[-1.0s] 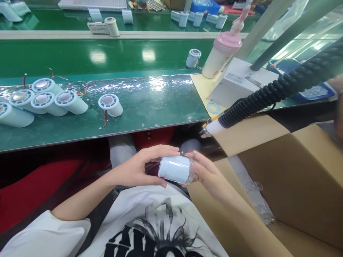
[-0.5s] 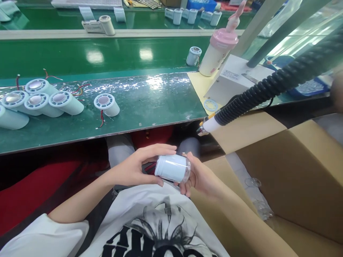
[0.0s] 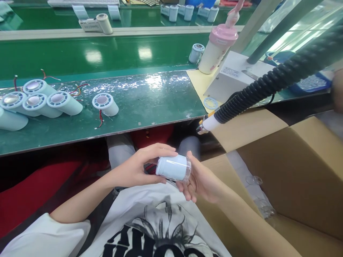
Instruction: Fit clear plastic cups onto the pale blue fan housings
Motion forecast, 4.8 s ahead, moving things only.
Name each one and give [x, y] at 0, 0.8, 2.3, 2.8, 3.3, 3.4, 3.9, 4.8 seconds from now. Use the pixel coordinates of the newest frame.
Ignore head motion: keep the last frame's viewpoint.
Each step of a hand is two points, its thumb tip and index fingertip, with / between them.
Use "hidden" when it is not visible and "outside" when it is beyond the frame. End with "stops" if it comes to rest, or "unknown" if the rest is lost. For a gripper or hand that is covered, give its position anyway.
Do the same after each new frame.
pale blue fan housing: [172, 168] [172, 165] hidden [137, 44] stops
clear plastic cup: [180, 168] [178, 167] hidden [138, 47] stops
pale blue fan housing: [105, 104] [105, 104] hidden [95, 102] [127, 143] [142, 160] [158, 153] [168, 159]
clear plastic cup: hidden hidden hidden hidden [183, 162] [170, 157] [170, 155] [175, 160]
left hand: [165, 183]/[177, 155] [164, 180]/[174, 146] unknown
right hand: [185, 151]/[176, 180] [180, 180]/[176, 158] [256, 190]/[252, 187] unknown

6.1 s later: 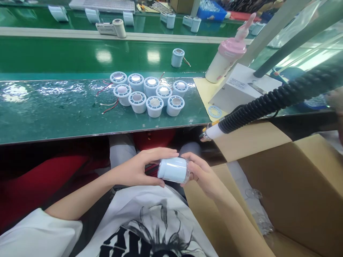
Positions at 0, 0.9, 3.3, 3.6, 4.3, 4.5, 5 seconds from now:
pale blue fan housing: [173, 170] [170, 165] hidden [184, 51] stops
clear plastic cup: [179, 171] [175, 166] hidden [183, 53] stops
pale blue fan housing: [180, 89] [180, 89] [189, 51] [167, 120] [164, 174] [169, 162] [172, 163]
clear plastic cup: hidden hidden hidden [250, 171] [179, 158] [184, 163] [180, 166]
left hand: [164, 187]/[178, 155] [167, 178]/[174, 150] [188, 59]/[181, 48] [161, 103]/[172, 108] [173, 170]/[171, 170] [174, 168]/[176, 156] [175, 179]/[180, 153]

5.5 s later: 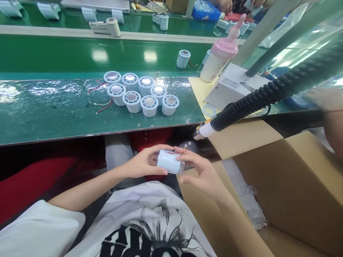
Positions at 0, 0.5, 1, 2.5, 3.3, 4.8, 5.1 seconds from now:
pale blue fan housing: [169, 161] [169, 167] [169, 159] [31, 105] stops
clear plastic cup: [176, 163] [176, 168] [188, 165] [175, 165] [172, 163] [174, 169] [174, 170]
pale blue fan housing: [150, 106] [150, 106] [150, 106] [145, 151] [162, 160] [166, 168] [167, 170]
left hand: [168, 175]/[175, 150] [165, 185]/[176, 151] [166, 174]/[170, 151] [148, 136]/[154, 143] [161, 178]/[169, 151] [157, 186]/[171, 154] [157, 186]/[172, 154]
right hand: [178, 172]/[177, 162] [178, 183]/[179, 160] [190, 176]/[192, 158] [175, 175]/[170, 155] [176, 157]/[178, 168] [178, 164]/[175, 159] [179, 155]/[175, 163]

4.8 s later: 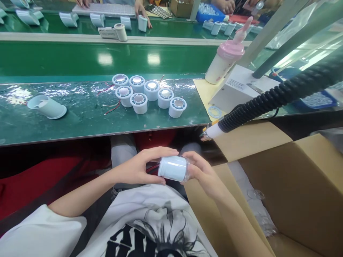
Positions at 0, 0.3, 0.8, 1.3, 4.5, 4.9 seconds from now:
pale blue fan housing: [173, 168] [174, 170] [173, 170] [174, 171] [173, 165] [168, 176]
clear plastic cup: hidden hidden hidden hidden [260, 187] [196, 176]
left hand: [164, 186]/[178, 154] [165, 186]/[179, 154] [166, 185]/[179, 156] [163, 183]/[171, 142] [171, 149]/[175, 156] [174, 158]/[175, 165]
right hand: [186, 164]/[182, 160] [186, 156]/[182, 164] [184, 151]/[178, 180] [190, 180]/[184, 159] [272, 184]/[264, 183] [202, 187]/[193, 171]

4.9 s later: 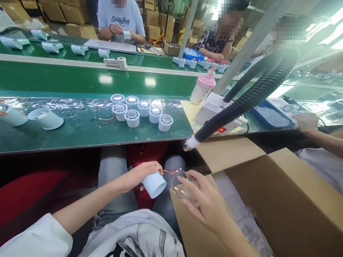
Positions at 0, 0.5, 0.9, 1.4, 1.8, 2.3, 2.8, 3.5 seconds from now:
pale blue fan housing: [154, 183] [152, 171] [160, 174] [159, 172] [158, 176] [155, 178] [158, 180] [159, 179]
clear plastic cup: [181, 185] [161, 175] [166, 174] [164, 174] [163, 177] [161, 179] [164, 181] [164, 179]
left hand: [161, 168]/[163, 175] [162, 188]/[164, 163] [163, 194]/[172, 167] [160, 198]/[169, 163] [157, 204]/[170, 168] [155, 205]/[169, 171] [156, 206]/[169, 172] [158, 200]/[167, 169]
right hand: [186, 196]/[178, 180] [168, 176]/[169, 185] [178, 169]/[181, 182] [171, 197]/[172, 176] [171, 200]/[172, 176] [174, 188]/[172, 175] [176, 173]/[173, 182] [177, 178]/[173, 173]

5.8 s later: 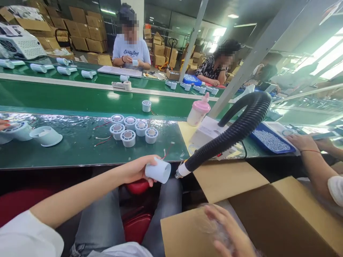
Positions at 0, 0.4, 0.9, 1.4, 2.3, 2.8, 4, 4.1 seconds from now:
pale blue fan housing: [158, 171] [149, 212] [156, 211] [156, 211] [156, 219] [171, 189] [159, 217] [159, 219]
clear plastic cup: [215, 230] [170, 208] [168, 216] [165, 214] [165, 221] [175, 194] [167, 222] [167, 223]
left hand: [161, 161]/[163, 164] [157, 210]/[160, 209] [157, 237]/[169, 200] [156, 227]/[165, 196] [148, 247]/[166, 200] [170, 192]/[173, 173] [148, 240]/[161, 194] [148, 246]/[163, 197]
right hand: [203, 238]/[197, 210] [167, 216]/[162, 211] [173, 207]/[175, 225] [166, 232]/[164, 210] [168, 236]/[169, 207] [179, 201]/[181, 190] [165, 244]/[173, 210] [165, 249]/[173, 213]

